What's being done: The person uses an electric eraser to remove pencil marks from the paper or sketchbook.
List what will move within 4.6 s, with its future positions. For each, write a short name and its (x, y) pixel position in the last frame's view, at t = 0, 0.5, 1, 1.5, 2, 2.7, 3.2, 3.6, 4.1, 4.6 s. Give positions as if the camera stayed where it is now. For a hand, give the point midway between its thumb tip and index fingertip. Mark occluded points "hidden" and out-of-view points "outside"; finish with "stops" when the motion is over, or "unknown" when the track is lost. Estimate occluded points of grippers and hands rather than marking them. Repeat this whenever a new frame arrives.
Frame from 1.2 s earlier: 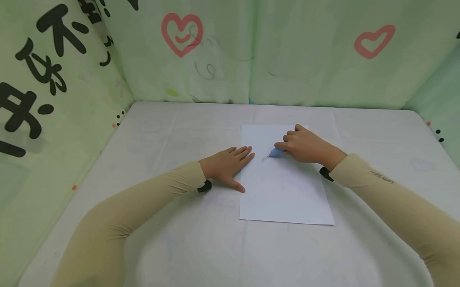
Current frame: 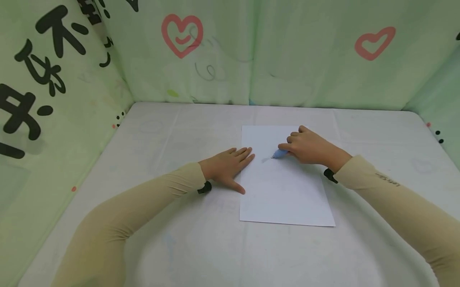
blue electric eraser: (280, 153) (278, 154) (274, 154) (277, 154) (284, 153) (281, 153) (277, 153) (279, 155) (278, 155) (270, 156)

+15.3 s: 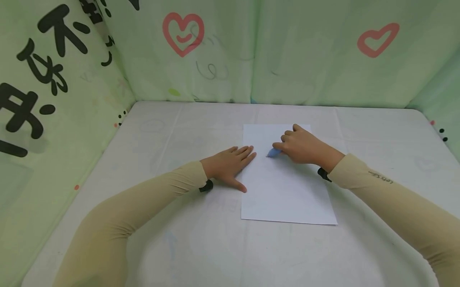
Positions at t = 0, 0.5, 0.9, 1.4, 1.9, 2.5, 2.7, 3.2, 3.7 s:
blue electric eraser: (275, 151) (277, 153) (275, 155) (276, 155) (275, 151) (273, 153) (271, 157) (282, 152) (343, 144)
right hand: (285, 151) (288, 152) (287, 151) (288, 152) (285, 148) (284, 152) (282, 153) (294, 150) (342, 147)

